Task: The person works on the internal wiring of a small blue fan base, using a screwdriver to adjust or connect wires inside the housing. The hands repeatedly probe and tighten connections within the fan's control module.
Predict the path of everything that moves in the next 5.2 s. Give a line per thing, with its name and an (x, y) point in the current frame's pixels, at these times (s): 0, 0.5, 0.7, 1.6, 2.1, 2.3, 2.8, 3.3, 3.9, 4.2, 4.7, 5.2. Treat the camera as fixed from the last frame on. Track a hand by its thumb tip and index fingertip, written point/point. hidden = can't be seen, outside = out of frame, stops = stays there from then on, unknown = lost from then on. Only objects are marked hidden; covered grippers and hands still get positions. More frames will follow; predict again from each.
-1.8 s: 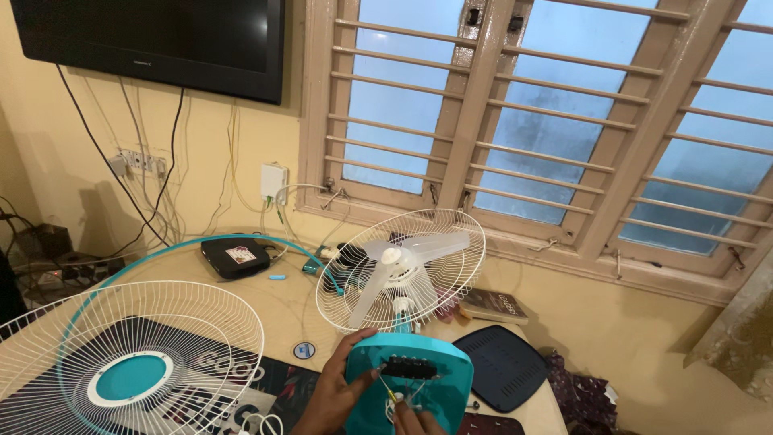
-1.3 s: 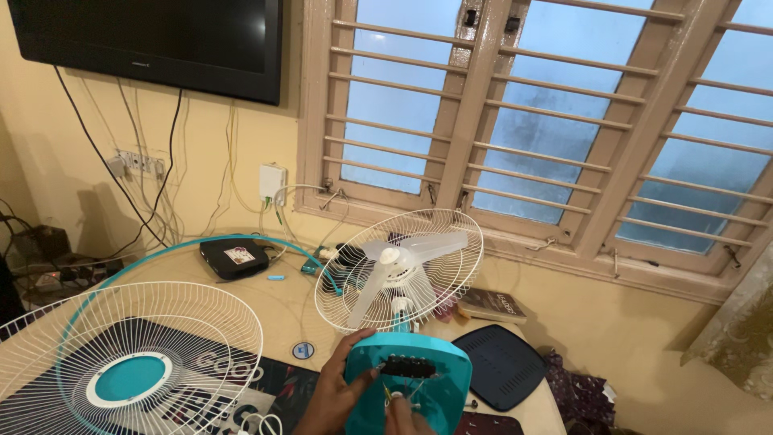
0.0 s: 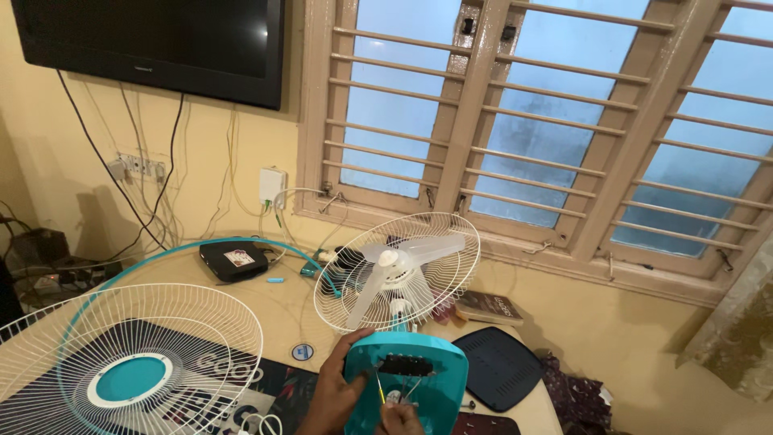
yellow-handled screwdriver: (383, 398) (409, 393) (407, 401) (386, 392) (385, 390) (386, 390) (384, 394) (395, 392) (381, 385) (383, 379) (377, 380) (377, 386)
right hand: (381, 401)/(381, 405) (410, 399)/(411, 399) (407, 406)/(415, 403) (393, 408)/(395, 399) (389, 409)/(393, 391) (388, 406)/(393, 391) (391, 406)/(398, 386) (403, 399)/(405, 401) (385, 410)/(381, 390) (394, 411)/(387, 386) (388, 412)/(382, 385) (384, 407)/(384, 391)

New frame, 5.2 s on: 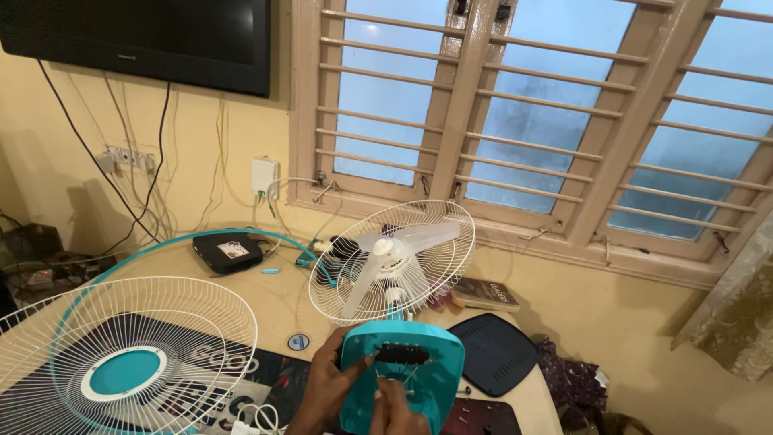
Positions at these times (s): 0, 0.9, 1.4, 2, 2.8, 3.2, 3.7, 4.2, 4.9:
yellow-handled screwdriver: (377, 378) (385, 384) (389, 383) (387, 381) (383, 375) (384, 385) (393, 386) (399, 388) (467, 384)
left hand: (371, 360)/(367, 328) (372, 361)/(366, 331) (370, 358)/(367, 331) (370, 359)/(368, 333) (362, 363)/(367, 330) (359, 365)/(365, 333) (368, 355)/(366, 331) (357, 348)/(361, 333) (375, 356)/(363, 320)
right hand: (384, 398)/(383, 383) (389, 402)/(393, 391) (395, 409)/(400, 397) (396, 409)/(397, 395) (386, 399)/(386, 369) (390, 396)/(389, 382) (400, 389)/(385, 393) (407, 392)/(399, 394) (472, 392)/(468, 381)

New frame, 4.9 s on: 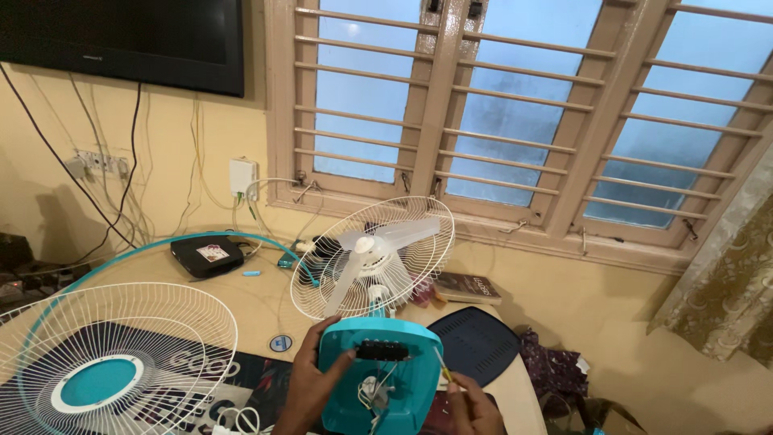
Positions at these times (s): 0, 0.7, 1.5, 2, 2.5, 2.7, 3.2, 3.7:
yellow-handled screwdriver: (448, 377) (469, 402) (448, 412) (410, 416) (403, 415) (401, 415) (405, 405) (402, 409)
left hand: (353, 354)/(340, 319) (356, 351)/(345, 320) (372, 383)/(363, 359) (376, 380)/(294, 323) (378, 387)/(295, 329) (379, 394)/(301, 328) (374, 385)/(288, 327) (373, 389)/(289, 332)
right hand: (453, 385)/(449, 374) (470, 409)/(470, 398) (437, 406)/(442, 399) (400, 412)/(406, 403) (397, 410)/(408, 395) (395, 411)/(407, 399) (407, 418)/(411, 401) (402, 414)/(409, 404)

